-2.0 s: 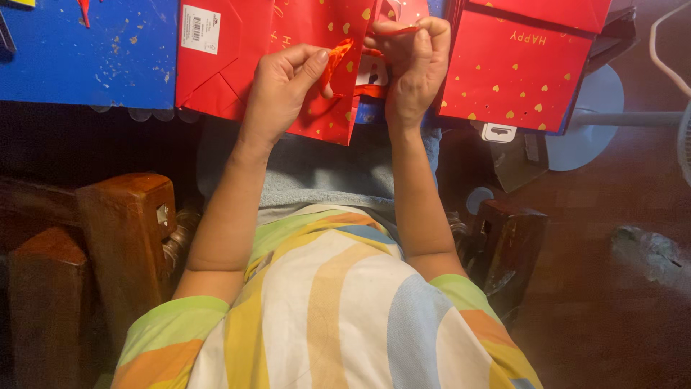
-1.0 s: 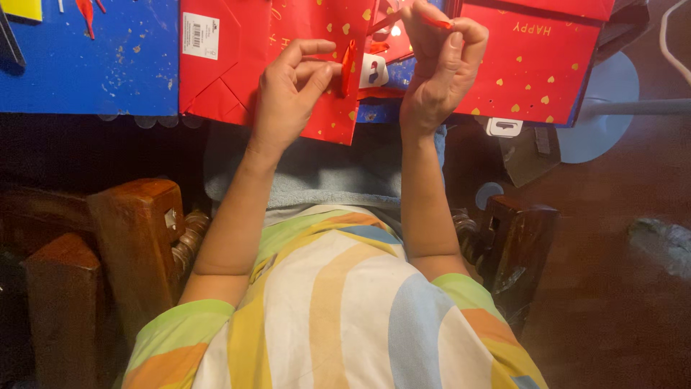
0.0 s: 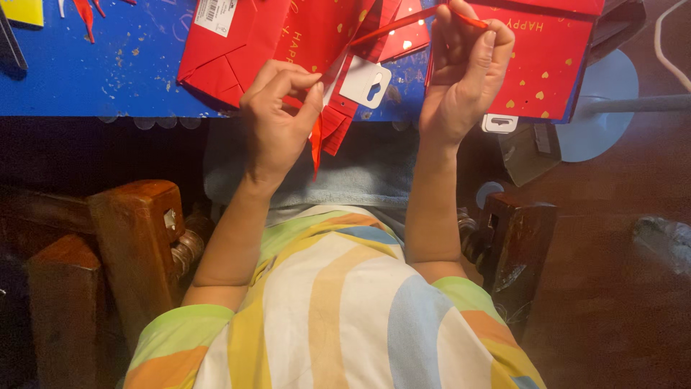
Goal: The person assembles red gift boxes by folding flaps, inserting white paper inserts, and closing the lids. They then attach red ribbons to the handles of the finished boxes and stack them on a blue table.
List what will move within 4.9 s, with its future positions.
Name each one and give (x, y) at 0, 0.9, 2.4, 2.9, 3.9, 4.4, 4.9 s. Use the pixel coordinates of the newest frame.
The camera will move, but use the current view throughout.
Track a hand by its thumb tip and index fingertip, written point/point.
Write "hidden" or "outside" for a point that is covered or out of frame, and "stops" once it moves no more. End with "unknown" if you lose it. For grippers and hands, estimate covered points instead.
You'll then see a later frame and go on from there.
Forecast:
red Valentine's gift bag with gold hearts: (275, 54) (278, 54) (274, 71) (270, 60) (294, 63) (296, 61) (290, 70)
red ribbon handle: (394, 26) (396, 65) (301, 89) (326, 115) hidden hidden hidden
left hand: (319, 86)/(317, 80) (317, 84)/(316, 75) (281, 119)/(276, 113) (319, 143)/(311, 135) (340, 113)/(338, 90) (206, 22)/outside (202, 24)/(160, 2)
right hand: (491, 39)/(483, 27) (510, 81)/(499, 66) (391, 114)/(380, 52) (342, 103)/(328, 81) (367, 97)/(387, 47) (348, 102)/(366, 42) (319, 109)/(315, 54)

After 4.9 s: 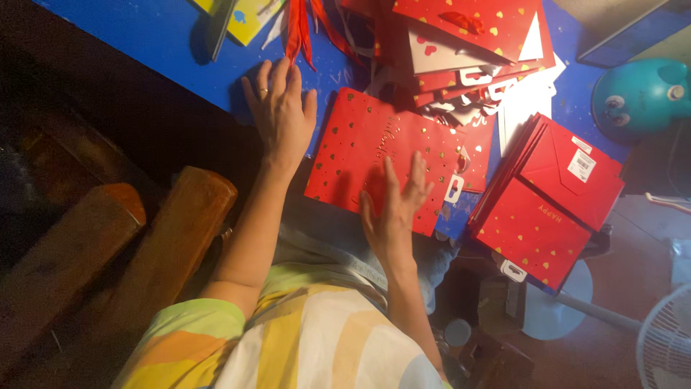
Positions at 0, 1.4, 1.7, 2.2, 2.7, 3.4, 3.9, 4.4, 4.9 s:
bundle of red and white ribbons: (302, 19) (339, 3) outside (334, 25) (317, 86) (296, 110) (290, 108) (282, 108) (269, 103)
red ribbon handle: hidden hidden hidden hidden hidden (348, 149) (325, 133) (422, 196) (494, 316)
left hand: (313, 93)/(295, 67) outside outside (334, 23)/(331, 12) (321, 88)/(308, 80) (336, 191)/(344, 166) (354, 175)/(364, 146) (345, 145)/(358, 119) (330, 141)/(342, 98)
right hand: (365, 193)/(389, 157) (307, 77)/(314, 17) (321, 36)/outside (328, 60)/(323, 22) (395, 133)/(388, 122) (373, 172)/(379, 166) (371, 171)/(376, 167) (522, 281)/(519, 271) outside

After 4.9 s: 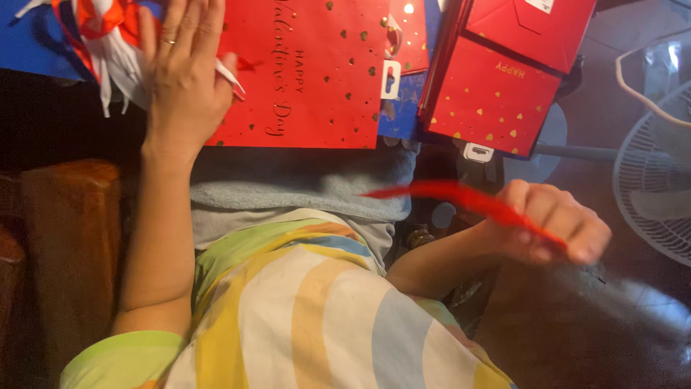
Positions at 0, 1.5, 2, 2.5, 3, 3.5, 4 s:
red Valentine's gift bag with gold hearts: (292, 67) (281, 80) (278, 76) (284, 75) stops
bundle of red and white ribbons: (113, 32) (132, 54) stops
red ribbon handle: (470, 199) (359, 118) (347, 116) (348, 110) (325, 87) (290, 65) (291, 82)
left hand: (233, 58)/outside (341, 128)/(335, 114) (345, 128)/(338, 113) (337, 109)/(335, 106) (287, 71)/(287, 70) (208, 32)/(210, 35) (174, 9)/(195, 21)
right hand: (575, 254)/(587, 255) (357, 120)/(361, 110) (351, 118)/(357, 110) (355, 115)/(362, 109) (361, 115)/(360, 101) (361, 113)/(364, 112) (368, 113)/(366, 93)

